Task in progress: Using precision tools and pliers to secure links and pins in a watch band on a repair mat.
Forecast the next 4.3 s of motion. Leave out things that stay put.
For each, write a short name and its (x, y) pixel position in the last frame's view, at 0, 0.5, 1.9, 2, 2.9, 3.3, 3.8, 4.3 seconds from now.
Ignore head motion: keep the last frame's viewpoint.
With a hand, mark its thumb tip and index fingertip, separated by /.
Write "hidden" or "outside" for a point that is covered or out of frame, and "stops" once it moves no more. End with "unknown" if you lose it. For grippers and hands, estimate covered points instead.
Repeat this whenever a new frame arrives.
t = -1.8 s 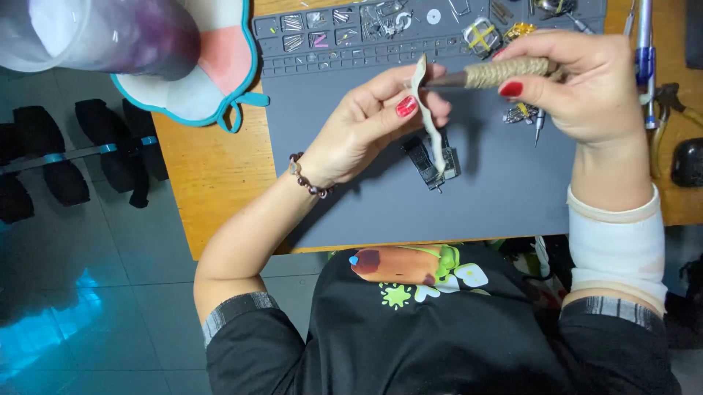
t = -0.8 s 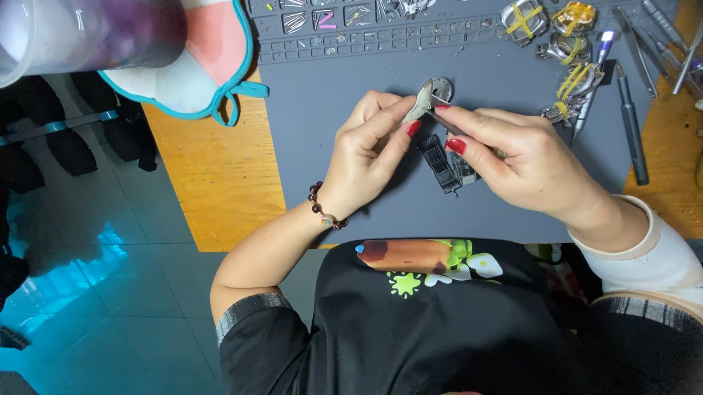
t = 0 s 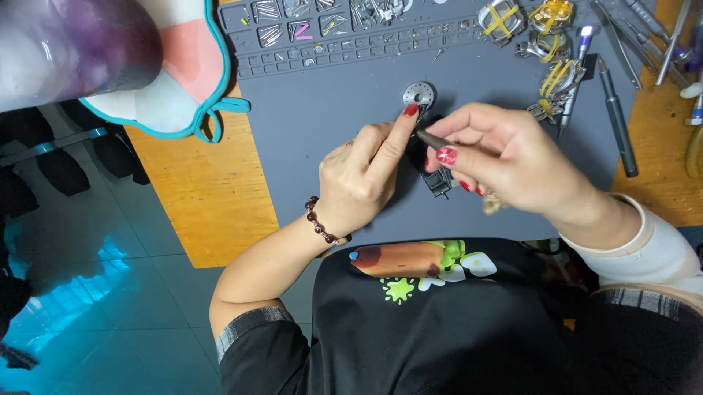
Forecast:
black watch strap with cream lining: (418, 113) (400, 119) (404, 112) (404, 112) (370, 92) (385, 99) (389, 106) (403, 112)
awl with twine-wrapped handle: (456, 159) (450, 156) (424, 135) (412, 128) (444, 162) (444, 138) (442, 140) (421, 129)
left hand: (378, 137)/(409, 114) (378, 134)/(389, 103) (376, 138)/(393, 110) (374, 139)/(394, 111) (369, 105)/(383, 94) (384, 117)/(394, 91) (389, 126)/(393, 92) (377, 137)/(395, 107)
right hand: (441, 153)/(428, 139) (443, 159)/(418, 125) (437, 149)/(423, 128) (436, 144)/(421, 130) (445, 173)/(423, 149) (447, 143)/(439, 122) (445, 141)/(434, 122) (445, 146)/(429, 131)

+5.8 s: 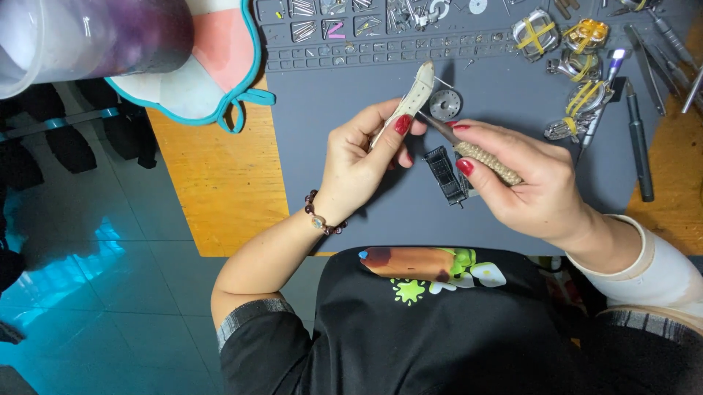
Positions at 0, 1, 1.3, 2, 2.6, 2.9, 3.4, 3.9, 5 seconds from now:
black watch strap with cream lining: (409, 105) (438, 105) (438, 105) (408, 97) (435, 102) (439, 103) (434, 99) (420, 107) (414, 101)
awl with twine-wrapped handle: (469, 150) (479, 146) (453, 130) (461, 138) (457, 136) (478, 143) (477, 139) (473, 130) (458, 129)
left hand: (402, 125)/(417, 104) (406, 146)/(430, 115) (410, 146)/(429, 114) (398, 117)/(406, 89) (410, 140)/(422, 108) (406, 140)/(426, 117) (405, 136)/(421, 110) (408, 126)/(414, 109) (406, 120)/(416, 103)
right hand: (467, 158)/(463, 128) (486, 156)/(464, 122) (471, 151)/(462, 131) (475, 148)/(465, 131) (474, 148)/(463, 130) (489, 146)/(459, 123) (472, 151)/(466, 117) (472, 139)/(461, 110) (467, 147)/(461, 125)

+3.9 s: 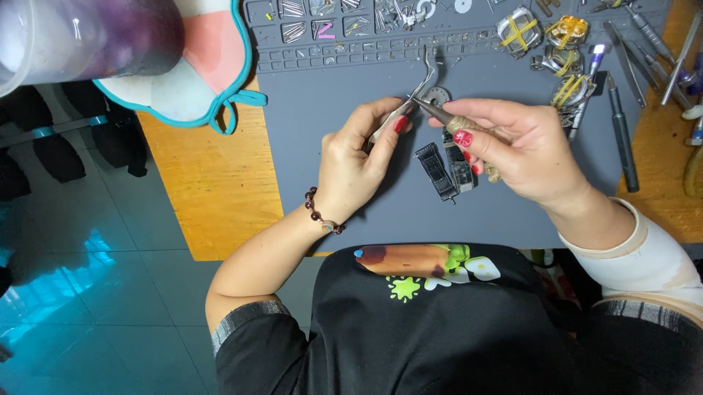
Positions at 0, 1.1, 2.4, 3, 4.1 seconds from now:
black watch strap with cream lining: (406, 105) (401, 100) (427, 102) (411, 101) (403, 93)
awl with twine-wrapped handle: (458, 126) (444, 125) (463, 146) (457, 143) (447, 136)
left hand: (396, 124)/(401, 108) (393, 118)/(403, 102) (399, 141)/(412, 117) (396, 118)/(406, 106) (386, 111)/(403, 90)
right hand: (458, 135)/(446, 108) (452, 143)/(446, 122) (460, 151)/(451, 125) (467, 145)/(453, 124) (457, 150)/(448, 127)

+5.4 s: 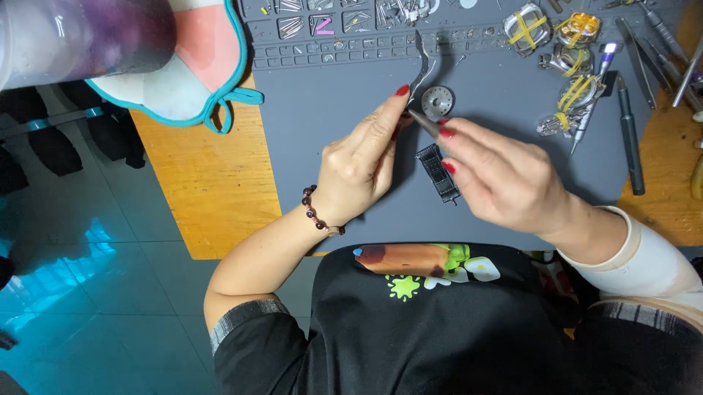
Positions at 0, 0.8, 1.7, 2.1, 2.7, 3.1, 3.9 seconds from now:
black watch strap with cream lining: (413, 92) (410, 96) (406, 90) (411, 89) (424, 86) (426, 87) (397, 70)
awl with twine-wrapped handle: (443, 139) (448, 138) (455, 147) (449, 147) (459, 141) stops
left hand: (382, 131)/(401, 101) (392, 125)/(390, 87) (390, 118)/(406, 94) (389, 129)/(398, 91) (384, 136)/(406, 103) (388, 137)/(406, 106) (378, 101)/(391, 77)
right hand: (455, 155)/(448, 131) (456, 149)/(450, 124) (457, 154)/(452, 131) (461, 155)/(452, 132) (475, 147)/(453, 120) (476, 150)/(453, 125) (466, 150)/(460, 129)

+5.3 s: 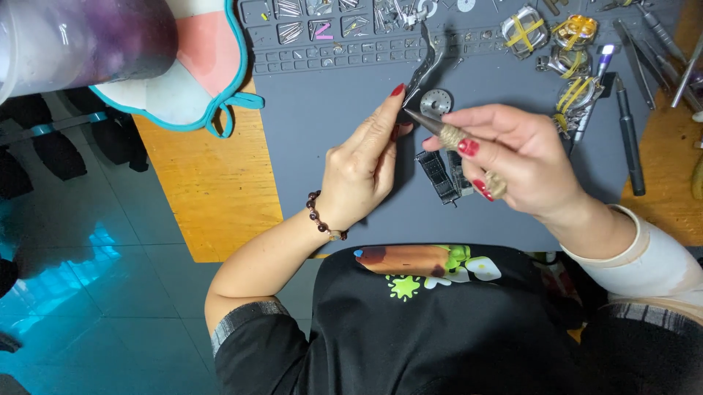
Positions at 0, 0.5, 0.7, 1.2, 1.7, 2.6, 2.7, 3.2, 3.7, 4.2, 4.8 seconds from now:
black watch strap with cream lining: (417, 80) (426, 78) (426, 79) (394, 57) (414, 78) (429, 78) (431, 77) (431, 81) (423, 80) (418, 72) (423, 74)
awl with twine-wrapped handle: (451, 138) (459, 136) (435, 134) (454, 144) (454, 142) (434, 137) (451, 151) (449, 151) (451, 142) (450, 148) (449, 147)
left hand: (382, 136)/(400, 98) (385, 138)/(405, 104) (385, 137)/(404, 104) (375, 100)/(386, 79) (391, 119)/(402, 85) (380, 135)/(400, 100) (380, 136)/(401, 99) (384, 137)/(401, 102) (385, 118)/(390, 80) (391, 115)/(406, 88) (391, 118)/(406, 88)
right hand: (462, 143)/(444, 121) (478, 136)/(451, 120) (448, 158)/(442, 135) (458, 159)/(452, 126) (454, 153)/(454, 123) (447, 160)/(440, 137) (453, 162)/(447, 132) (450, 161)/(447, 134) (452, 150)/(449, 125) (455, 156)/(449, 133) (453, 154)/(448, 131)

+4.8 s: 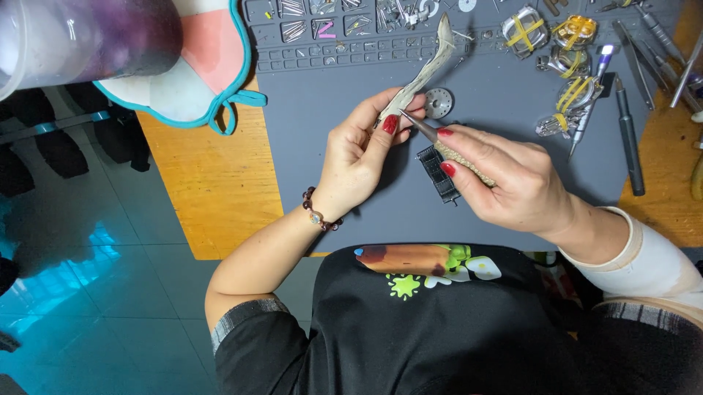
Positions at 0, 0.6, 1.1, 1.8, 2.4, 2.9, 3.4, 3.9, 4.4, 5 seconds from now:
black watch strap with cream lining: (423, 78) (441, 93) (428, 79) (449, 124) (398, 64) (398, 59) (402, 62) (431, 106) (442, 128) (437, 144)
awl with twine-wrapped handle: (448, 150) (451, 146) (454, 135) (466, 138) (459, 139) (453, 147) (451, 145) (440, 145) (444, 158) (494, 163)
left hand: (391, 121)/(406, 92) (392, 132)/(409, 98) (388, 125)/(383, 66) (412, 178)/(423, 123) (379, 120)/(401, 100) (391, 118)/(411, 96) (394, 121)/(411, 99) (390, 137)/(402, 103) (393, 142)/(414, 111) (395, 138)/(409, 115)
right hand: (452, 157)/(447, 135) (458, 154)/(442, 126) (451, 148)/(450, 115) (461, 132)/(450, 122) (459, 147)/(462, 123) (459, 151)/(452, 134) (457, 149)/(449, 131) (446, 160)/(440, 140) (438, 163)/(434, 142) (466, 161)/(453, 132)

